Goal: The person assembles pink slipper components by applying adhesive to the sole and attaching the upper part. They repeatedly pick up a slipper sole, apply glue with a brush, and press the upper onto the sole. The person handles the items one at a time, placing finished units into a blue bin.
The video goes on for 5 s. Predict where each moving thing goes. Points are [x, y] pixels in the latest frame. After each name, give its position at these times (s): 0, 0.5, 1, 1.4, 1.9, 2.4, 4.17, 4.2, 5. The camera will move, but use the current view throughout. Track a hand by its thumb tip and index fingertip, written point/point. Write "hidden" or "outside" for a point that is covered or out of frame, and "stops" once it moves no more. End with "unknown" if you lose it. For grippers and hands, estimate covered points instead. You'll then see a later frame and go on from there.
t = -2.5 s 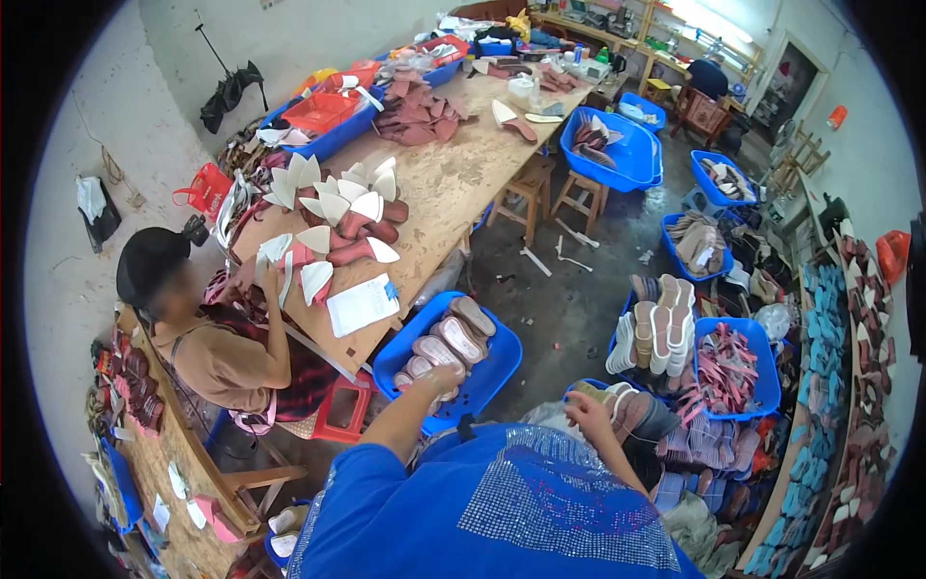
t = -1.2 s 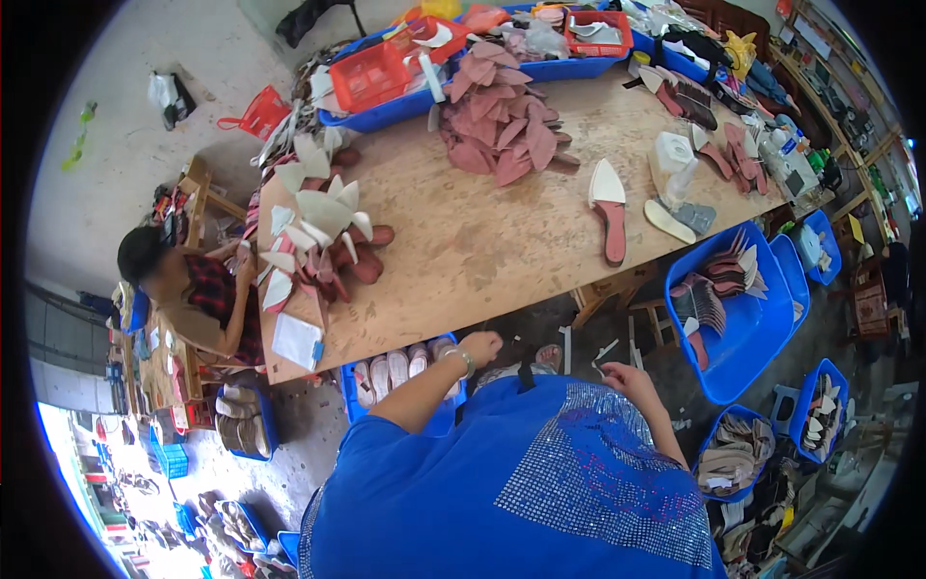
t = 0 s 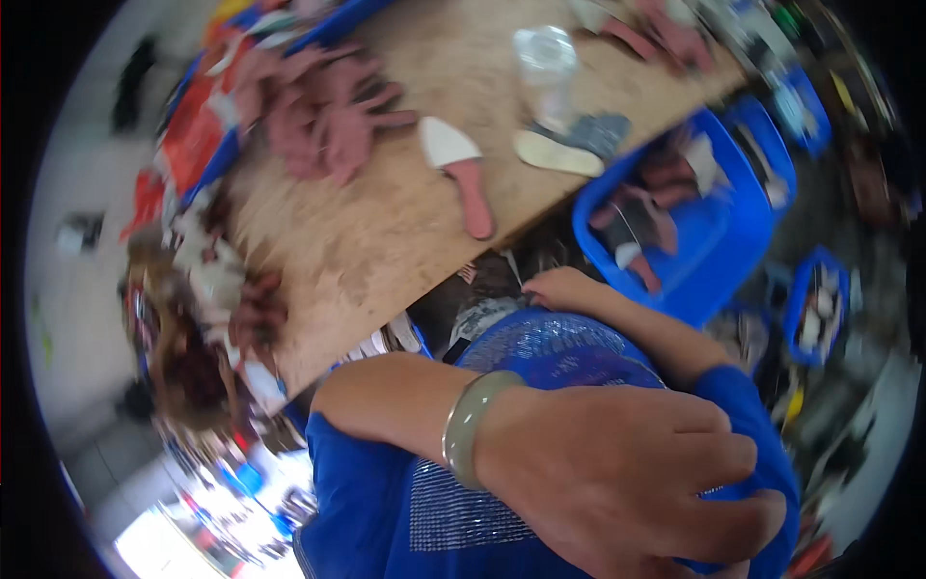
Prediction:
pink insole with white pointed toe: [460, 172] [460, 172] [460, 172] [468, 172] [469, 173] [467, 175] [480, 149] stops
left hand: [697, 533]/[713, 551] [652, 473]/[696, 478] [449, 291]/[446, 267] [417, 302]/[412, 287] [393, 296]/[392, 284] [373, 305]/[372, 293] [520, 92]/[534, 59] [530, 82]/[547, 52] [525, 88]/[561, 64]
right hand: [534, 305]/[528, 294] [524, 302]/[523, 290] [481, 227]/[512, 181] [490, 212]/[505, 166] [499, 206]/[515, 169] [499, 207]/[515, 179] [545, 84]/[549, 84] [543, 83]/[546, 83] [563, 109]/[563, 108]

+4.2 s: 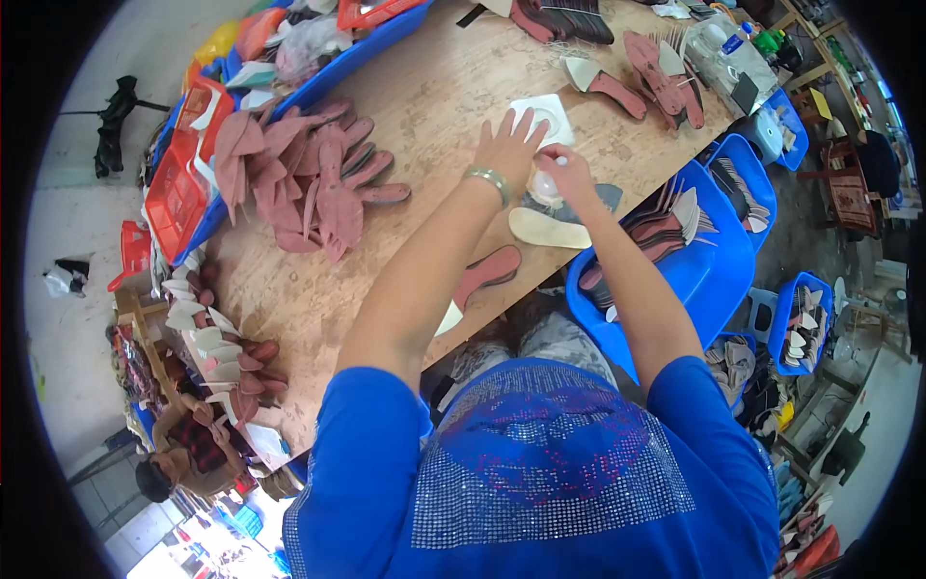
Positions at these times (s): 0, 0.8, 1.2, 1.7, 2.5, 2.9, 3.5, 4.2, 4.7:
pink insole with white pointed toe: hidden hidden hidden hidden hidden [416, 301] [498, 273] stops
clear plastic funnel-shaped cap: [544, 182] [543, 184] [541, 187] [595, 170] [610, 165] [604, 163] [612, 156] stops
cream-colored glue brush: hidden hidden hidden hidden hidden hidden [569, 174] [573, 192] [588, 181]
left hand: [522, 160]/[539, 125] [515, 159]/[551, 131] [517, 159]/[554, 132] [522, 153]/[559, 129] [484, 215]/[483, 177] [479, 296]/[468, 260] [456, 347]/[442, 321] [467, 349]/[460, 323] [464, 347]/[459, 322]
right hand: [535, 158]/[537, 156] [555, 184]/[554, 183] [557, 192]/[560, 187] [614, 197]/[621, 165] [617, 165]/[627, 157] [593, 152]/[610, 142] [584, 178]/[594, 174] [594, 210]/[601, 199] [612, 198]/[619, 189]

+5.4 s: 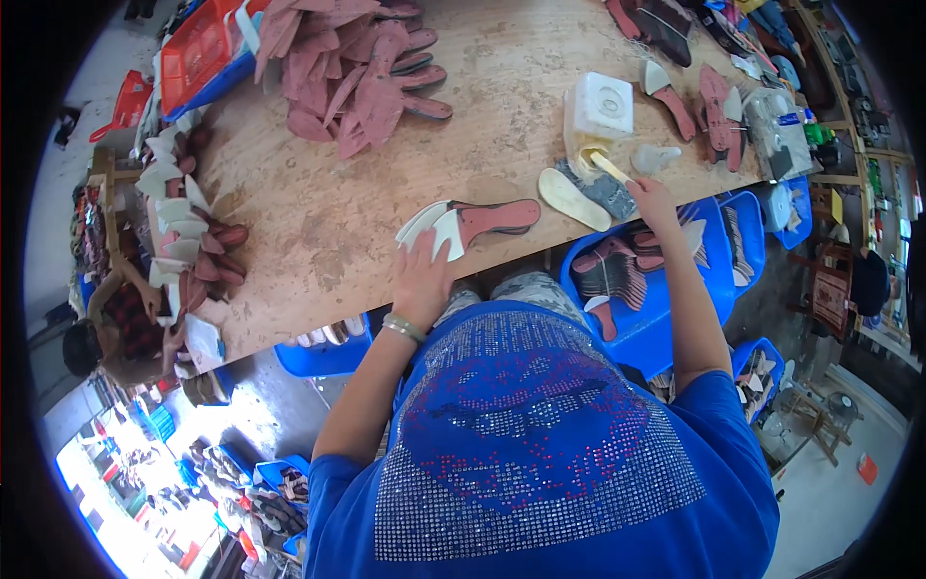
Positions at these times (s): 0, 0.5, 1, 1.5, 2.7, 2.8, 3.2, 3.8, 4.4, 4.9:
pink insole with white pointed toe: [479, 221] [473, 214] [494, 208] [497, 224] [487, 208] [489, 210] [499, 204] [519, 234] [519, 224] [511, 224]
cream-colored glue brush: [612, 169] [602, 173] [615, 170] [602, 165] [587, 191] [578, 205] [566, 200] [586, 185] [568, 210] [595, 189]
left hand: [448, 272]/[448, 239] [434, 253]/[441, 231] [466, 223]/[474, 217] [471, 232]/[480, 233] [459, 228]/[466, 213] [462, 229]/[469, 214] [463, 234]/[473, 216] [480, 256]/[486, 239] [481, 250]/[484, 239] [469, 245]/[476, 234]
right hand: [629, 183]/[633, 182] [619, 195]/[619, 181] [629, 185]/[627, 185] [610, 181]/[613, 181] [608, 218]/[606, 208] [602, 236]/[598, 224] [592, 232]/[590, 218] [603, 211]/[605, 197] [589, 236]/[588, 224] [609, 217]/[608, 212]

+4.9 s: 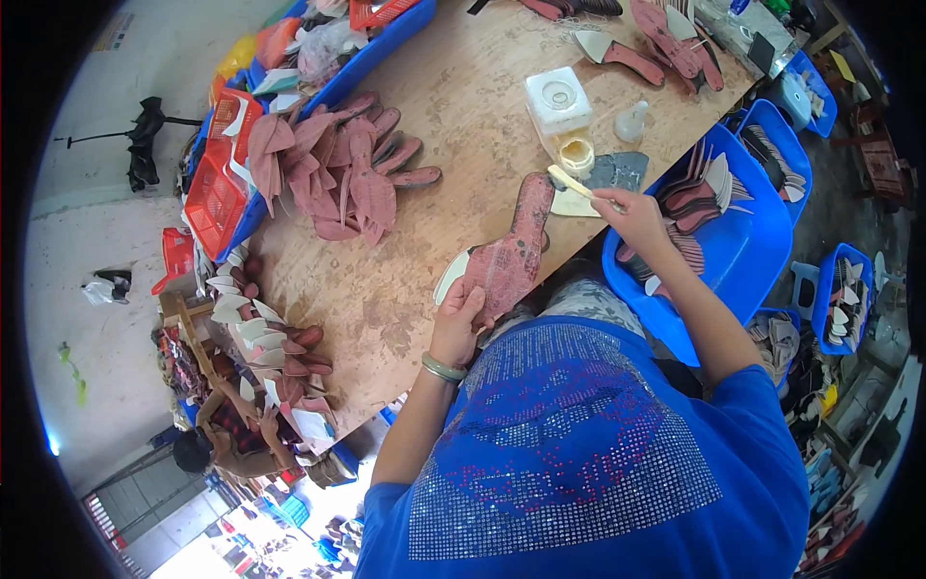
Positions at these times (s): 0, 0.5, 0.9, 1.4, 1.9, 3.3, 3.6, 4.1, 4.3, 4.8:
pink insole with white pointed toe: [515, 252] [494, 231] [497, 240] [493, 263] [499, 258] [543, 227] stops
cream-colored glue brush: [576, 185] [585, 203] [561, 195] [586, 166] [540, 207] [582, 154] [591, 168] [573, 246] [579, 223] [576, 187]
left hand: [478, 287]/[484, 274] [468, 273]/[475, 260] [463, 290]/[469, 268] [473, 307]/[476, 291] [473, 293]/[477, 274] [532, 265]/[539, 259] [529, 274]/[538, 262] stops
right hand: [599, 205]/[600, 199] [617, 230]/[611, 217] [593, 215]/[589, 201] [609, 181]/[610, 173] [581, 224]/[574, 210] [596, 157]/[602, 159] [614, 179]/[619, 181] [595, 252]/[595, 244] [599, 232]/[598, 228] [592, 191]/[593, 192]

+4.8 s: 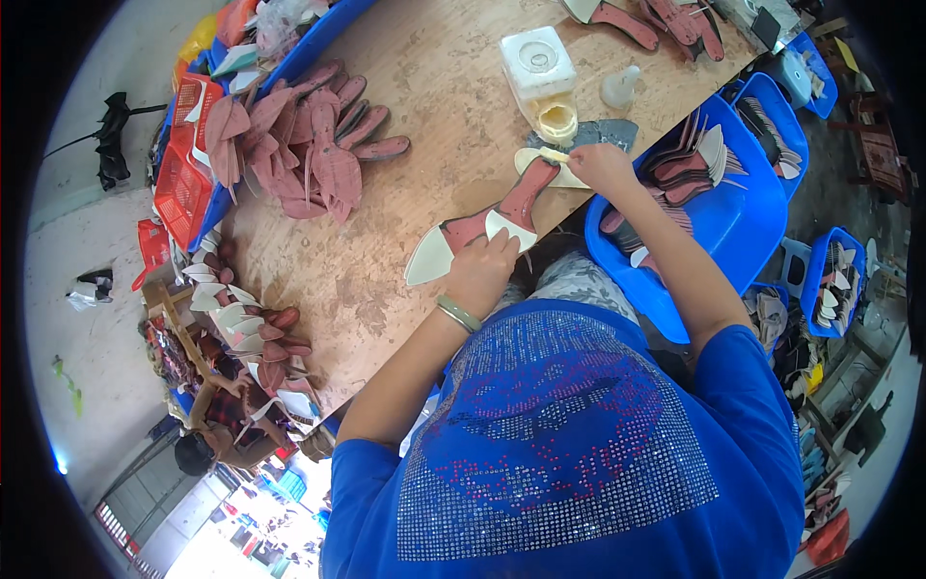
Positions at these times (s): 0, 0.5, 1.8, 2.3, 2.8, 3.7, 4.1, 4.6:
pink insole with white pointed toe: [518, 206] [517, 203] [510, 202] [508, 206] [458, 165] [432, 157] [444, 158] [436, 156]
cream-colored glue brush: [557, 156] [508, 210] [537, 228] [496, 197] [570, 128] [580, 143] [584, 149] [573, 125]
left hand: [502, 259]/[512, 244] [503, 260]/[511, 244] [494, 257]/[502, 243] [493, 258]/[503, 244] [430, 190]/[433, 199] [429, 200]/[432, 214] [441, 213]/[426, 214] [442, 269]/[439, 247]
right hand: [574, 161]/[576, 161] [529, 214]/[532, 213] [563, 237]/[562, 229] [522, 207]/[522, 202] [602, 148]/[593, 144] unknown

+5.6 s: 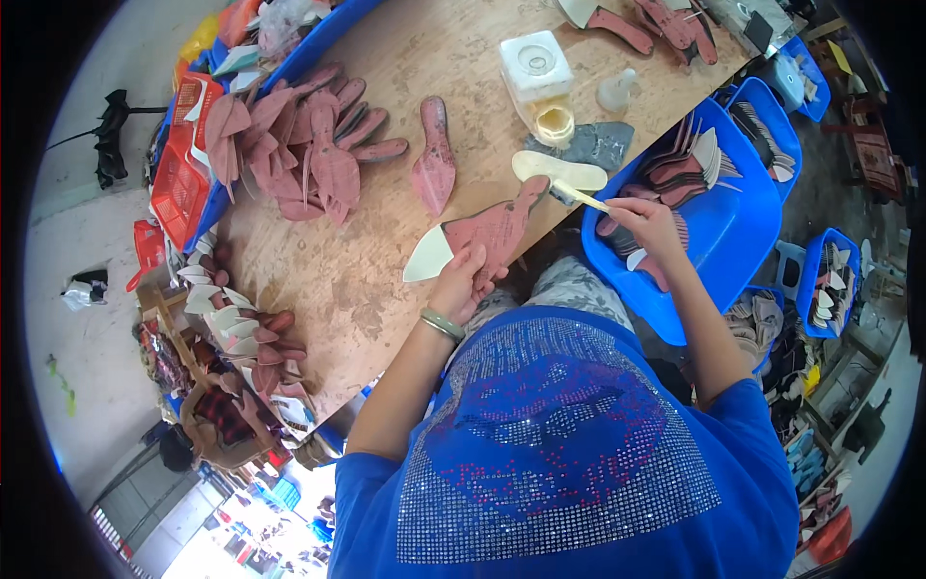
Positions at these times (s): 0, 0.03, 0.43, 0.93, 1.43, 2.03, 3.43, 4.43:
cream-colored glue brush: [583, 198] [582, 198] [547, 221] [566, 182] [520, 207] [538, 189] [569, 130] [544, 237]
left hand: [480, 246]/[489, 249] [480, 246]/[489, 249] [477, 251]/[485, 253] [460, 245]/[467, 248] [473, 244]/[475, 237] [473, 246]/[475, 248] [478, 245]/[488, 264] [481, 243]/[489, 261]
right hand: [613, 214]/[609, 209] [613, 216]/[609, 211] [579, 233]/[574, 223] [583, 191]/[585, 187] [545, 216]/[545, 211] [559, 195]/[559, 189] [586, 142]/[587, 139] [575, 245]/[571, 237]

